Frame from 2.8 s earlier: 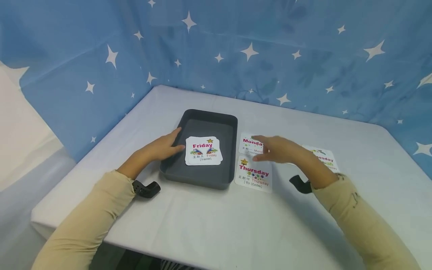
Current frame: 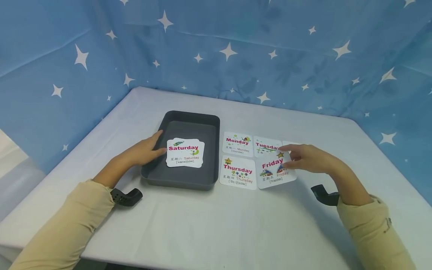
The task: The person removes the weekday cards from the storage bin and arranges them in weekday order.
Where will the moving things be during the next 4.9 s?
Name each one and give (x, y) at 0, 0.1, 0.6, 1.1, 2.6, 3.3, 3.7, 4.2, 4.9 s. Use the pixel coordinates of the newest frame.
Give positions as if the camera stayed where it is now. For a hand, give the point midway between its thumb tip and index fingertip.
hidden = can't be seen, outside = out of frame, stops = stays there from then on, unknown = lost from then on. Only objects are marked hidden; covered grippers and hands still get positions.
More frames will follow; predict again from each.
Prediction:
Friday flash card: (275, 170) (275, 171) (276, 177) (271, 178) hidden hidden hidden hidden (276, 178)
Saturday flash card: (185, 153) (185, 153) (185, 153) (185, 153) (185, 153) (183, 155) (178, 147) (194, 137) (248, 158)
right hand: (285, 160) (286, 162) (288, 175) (282, 181) (192, 136) (190, 148) (181, 134) (204, 121) (256, 143)

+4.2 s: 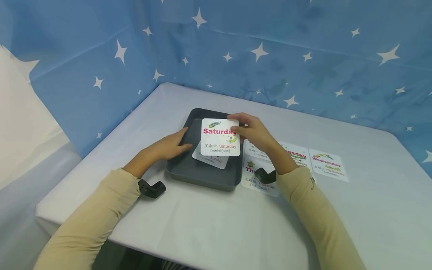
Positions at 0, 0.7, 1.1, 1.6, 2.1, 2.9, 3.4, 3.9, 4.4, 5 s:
Saturday flash card: (221, 137) (276, 163) (335, 182) (350, 194) (349, 196) stops
right hand: (232, 122) (285, 149) (345, 165) (361, 178) (357, 184) (358, 184) (358, 186) (350, 172) (233, 141) (221, 151)

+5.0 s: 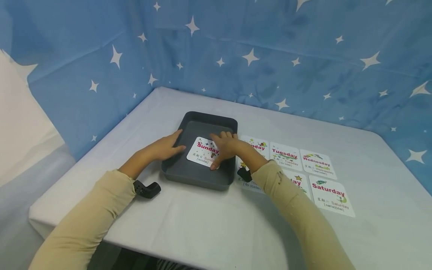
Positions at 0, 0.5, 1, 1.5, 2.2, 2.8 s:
Sunday flash card: (205, 152) (200, 143) (220, 153) (262, 183) (291, 221) (295, 226)
right hand: (212, 151) (212, 133) (236, 140) (277, 177) (307, 223) (310, 229)

